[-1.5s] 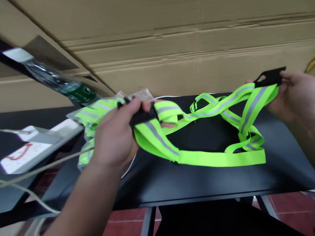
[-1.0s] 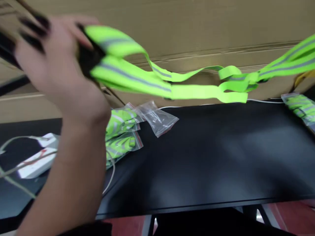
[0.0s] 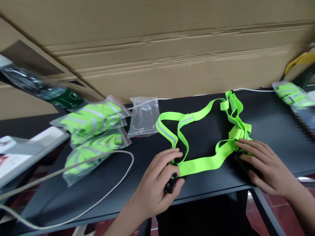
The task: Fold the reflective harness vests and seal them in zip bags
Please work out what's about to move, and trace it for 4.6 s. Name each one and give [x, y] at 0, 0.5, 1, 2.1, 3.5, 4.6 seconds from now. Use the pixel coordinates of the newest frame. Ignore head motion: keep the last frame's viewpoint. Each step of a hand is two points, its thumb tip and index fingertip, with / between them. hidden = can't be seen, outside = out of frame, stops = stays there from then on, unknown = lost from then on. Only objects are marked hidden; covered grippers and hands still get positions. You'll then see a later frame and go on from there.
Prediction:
neon green reflective harness vest: [207, 138] [209, 138] [207, 143] [205, 141] [208, 147] [209, 149]
left hand: [178, 176]/[179, 179] [190, 176]/[197, 168] [190, 184]/[197, 175] [190, 202]/[202, 177] [208, 144]/[206, 143] [215, 168]/[220, 150]
right hand: [249, 169]/[240, 162] [231, 175]/[224, 165] [218, 187]/[213, 180] [199, 186]/[192, 182] [234, 144]/[235, 141] [215, 111]/[223, 117]

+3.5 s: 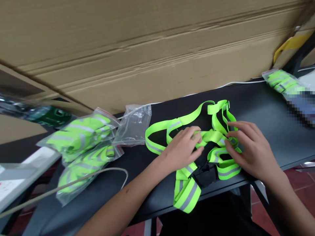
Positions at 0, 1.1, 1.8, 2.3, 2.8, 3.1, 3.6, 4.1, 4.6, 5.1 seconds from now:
neon green reflective harness vest: [201, 147] [204, 150] [198, 151] [205, 140] [202, 142] [200, 147] [200, 148] [195, 149] [198, 148] [205, 139]
left hand: [201, 145]/[200, 143] [211, 168]/[214, 149] [208, 136]/[209, 134] [185, 104]/[188, 107] unknown
right hand: [227, 141]/[228, 139] [206, 109]/[215, 114] [228, 146]/[233, 147] [247, 151]/[263, 160] [233, 141]/[225, 132] [212, 154]/[205, 147] [224, 153]/[223, 152] [229, 157]/[225, 140] [229, 151]/[230, 146] [216, 110]/[217, 114]

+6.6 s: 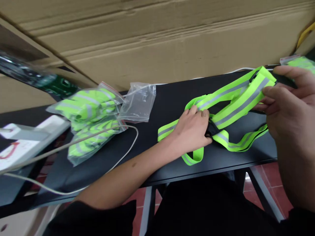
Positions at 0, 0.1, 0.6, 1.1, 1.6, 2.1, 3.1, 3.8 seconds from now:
neon green reflective harness vest: [217, 118] [216, 118] [216, 134] [211, 130] [207, 128] [200, 120] [201, 121] [205, 121]
left hand: [209, 135]/[205, 120] [203, 133]/[202, 117] [193, 158]/[203, 132] [191, 136]/[195, 125] [189, 138]/[189, 126] [198, 133]/[188, 124] [191, 134]/[197, 127] [182, 114]/[181, 101]
right hand: [263, 91]/[276, 73] [263, 99]/[271, 86] [250, 138]/[254, 150] [239, 140]/[232, 133] [235, 135]/[239, 134] [236, 111]/[242, 119] [223, 139]/[218, 132] [236, 127]/[237, 126]

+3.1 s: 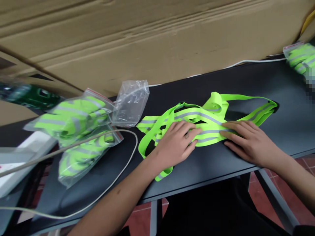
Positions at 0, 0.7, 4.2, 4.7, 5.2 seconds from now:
neon green reflective harness vest: [204, 125] [208, 125] [198, 130] [197, 133] [197, 128]
left hand: [195, 140]/[200, 131] [183, 119]/[181, 104] unknown
right hand: [229, 142]/[223, 135] [243, 129]/[244, 127] [208, 55]/[216, 72] [216, 119]/[215, 118] [225, 142]/[223, 141]

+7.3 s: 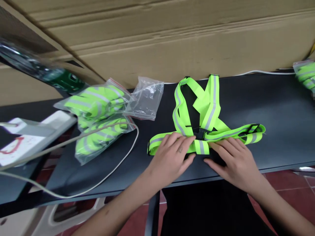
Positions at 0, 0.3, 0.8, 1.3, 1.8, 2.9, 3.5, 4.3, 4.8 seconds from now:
neon green reflective harness vest: [202, 123] [204, 127] [200, 122] [199, 123] [202, 122] [204, 121] [204, 120] [206, 121] [209, 120]
left hand: [193, 151]/[196, 139] [187, 148]/[192, 154] [188, 157]/[198, 148] [194, 164]/[203, 142] [204, 162]/[198, 164] [201, 154]/[198, 154] [201, 161]/[203, 140] [193, 153]/[201, 145] [177, 135]/[174, 126]
right hand: [210, 157]/[209, 150] [215, 153]/[219, 166] [211, 150]/[205, 146] [208, 154]/[199, 142] [214, 147]/[204, 139] [225, 165]/[216, 159] [237, 159]/[237, 138] [263, 132]/[251, 128] [255, 120]/[254, 113]

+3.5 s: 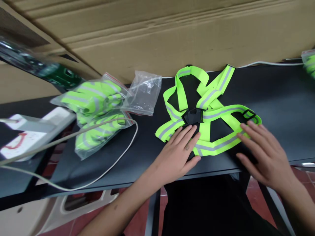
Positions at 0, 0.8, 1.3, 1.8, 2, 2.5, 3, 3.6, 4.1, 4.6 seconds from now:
left hand: [200, 156]/[202, 135] [191, 148]/[199, 141] [175, 131]/[171, 121] [164, 126]/[166, 124] [176, 137]/[169, 124] [167, 129]/[164, 119] [173, 116]/[166, 123] [170, 127]/[171, 126] [175, 141]/[177, 133] [167, 135]/[170, 128]
right hand: [237, 154]/[236, 134] [265, 127]/[252, 123] [256, 115]/[257, 107] [258, 102]/[254, 108] [259, 102]/[254, 105] [263, 104]/[259, 107] [254, 109]/[250, 109] [213, 143]/[205, 137] [230, 128]/[230, 128] [242, 118]/[242, 116]

